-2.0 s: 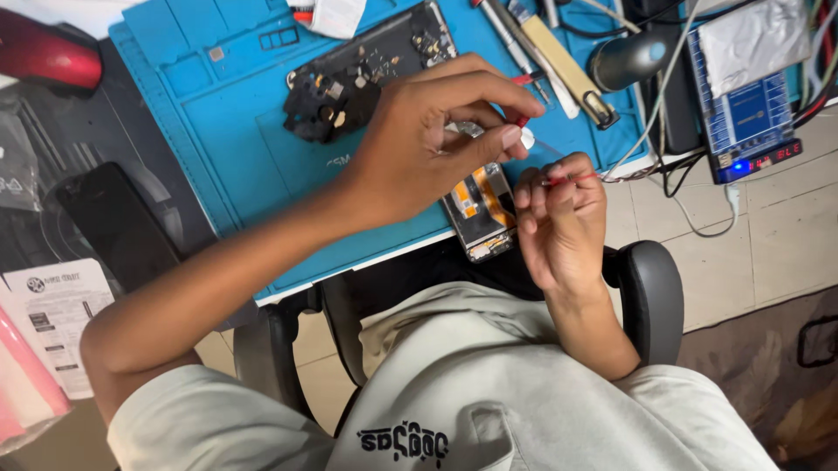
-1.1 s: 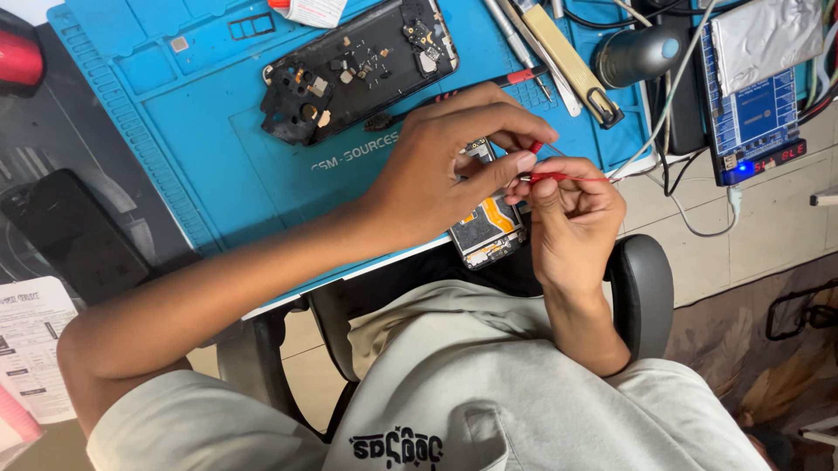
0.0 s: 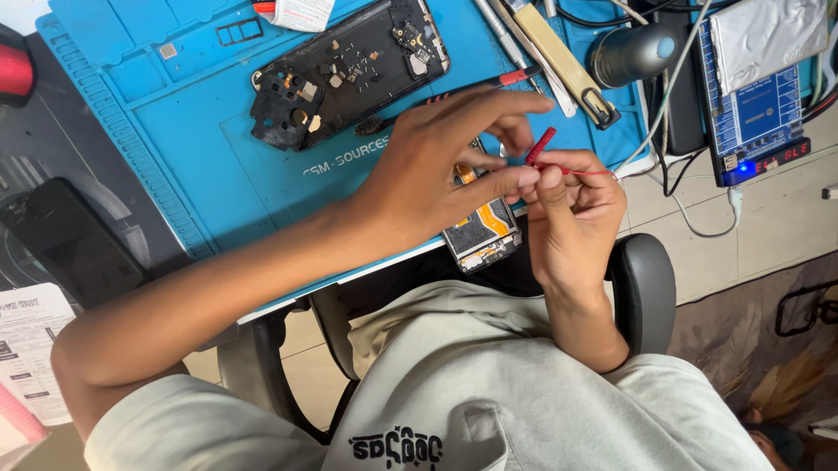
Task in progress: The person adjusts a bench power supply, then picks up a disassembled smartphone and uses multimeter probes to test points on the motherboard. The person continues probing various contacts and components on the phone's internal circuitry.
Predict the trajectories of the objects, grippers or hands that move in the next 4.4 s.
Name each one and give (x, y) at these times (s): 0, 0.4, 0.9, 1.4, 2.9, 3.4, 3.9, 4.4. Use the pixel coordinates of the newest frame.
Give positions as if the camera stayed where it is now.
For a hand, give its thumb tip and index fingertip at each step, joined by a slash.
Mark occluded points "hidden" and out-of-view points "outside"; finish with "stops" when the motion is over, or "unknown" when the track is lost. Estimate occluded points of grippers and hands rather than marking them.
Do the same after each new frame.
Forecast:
red test probe: (540, 145) (548, 127) (544, 169) (544, 185) (509, 180) stops
red alligator clip lead: (551, 169) (547, 149) hidden hidden hidden hidden hidden hidden
left hand: (523, 168)/(548, 115) (528, 146)/(537, 123) (520, 174)/(544, 117) (404, 228)/(403, 204) (423, 188)/(415, 163) stops
right hand: (551, 171)/(541, 157) (528, 216)/(523, 229) (525, 181)/(544, 151) (517, 175)/(533, 165) (481, 165)/(504, 158) stops

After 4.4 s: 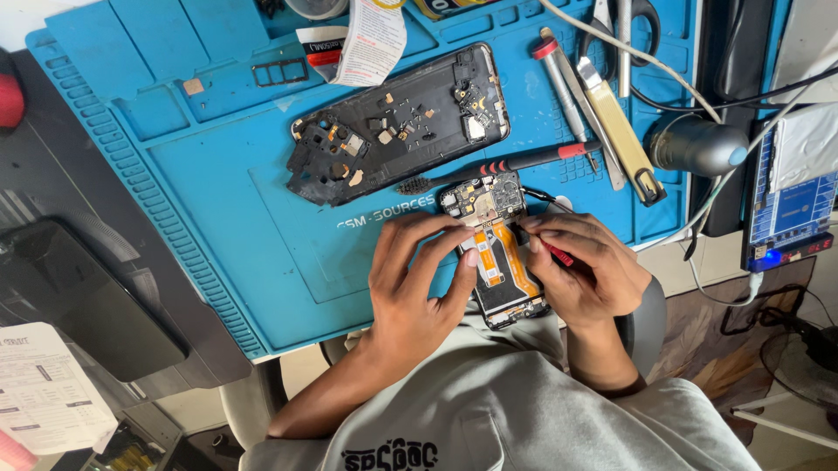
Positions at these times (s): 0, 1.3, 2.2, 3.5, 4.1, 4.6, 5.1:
disassembled smartphone with orange flex cables: (494, 251) (494, 251) (497, 229) (570, 309) (586, 344) (582, 340) (578, 323)
red test probe: (559, 254) (559, 258) (583, 245) (662, 279) (631, 274) (640, 276) (662, 279)
left hand: (468, 251)/(466, 231) (492, 349)/(443, 262) (498, 225)/(486, 192) (583, 385)/(605, 341) (597, 408)/(623, 381) (591, 385)/(634, 385) (603, 370)/(675, 376)
right hand: (529, 231)/(551, 229) (535, 236)/(554, 235) (564, 234)/(577, 224) (633, 274)/(641, 267) (612, 280)/(611, 273) (619, 280)/(615, 274) (637, 274)/(640, 269)

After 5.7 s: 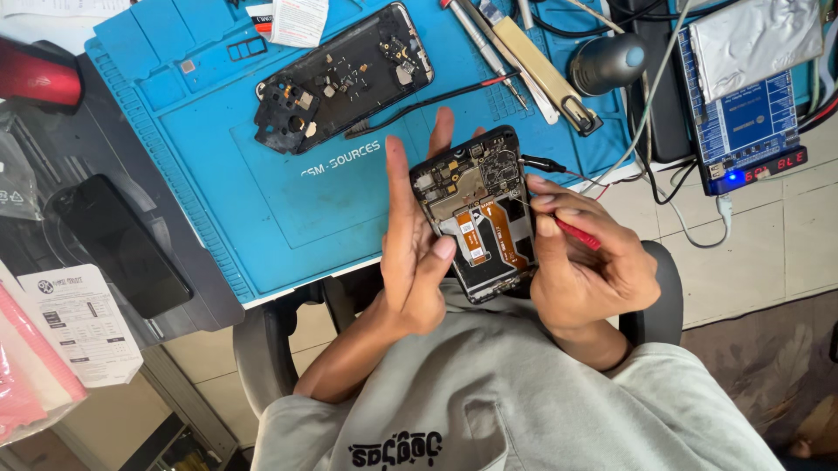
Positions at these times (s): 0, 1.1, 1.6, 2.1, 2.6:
red test probe: (575, 233) (562, 239) (560, 238) (556, 237) (567, 230)
left hand: (449, 232)/(386, 142) (457, 217)/(389, 150) (456, 223)/(398, 161) (453, 235)/(447, 188) (457, 236)/(460, 187)
right hand: (544, 211)/(566, 210) (530, 210)/(556, 210) (526, 209)/(554, 210) (526, 206)/(552, 208) (541, 203)/(562, 204)

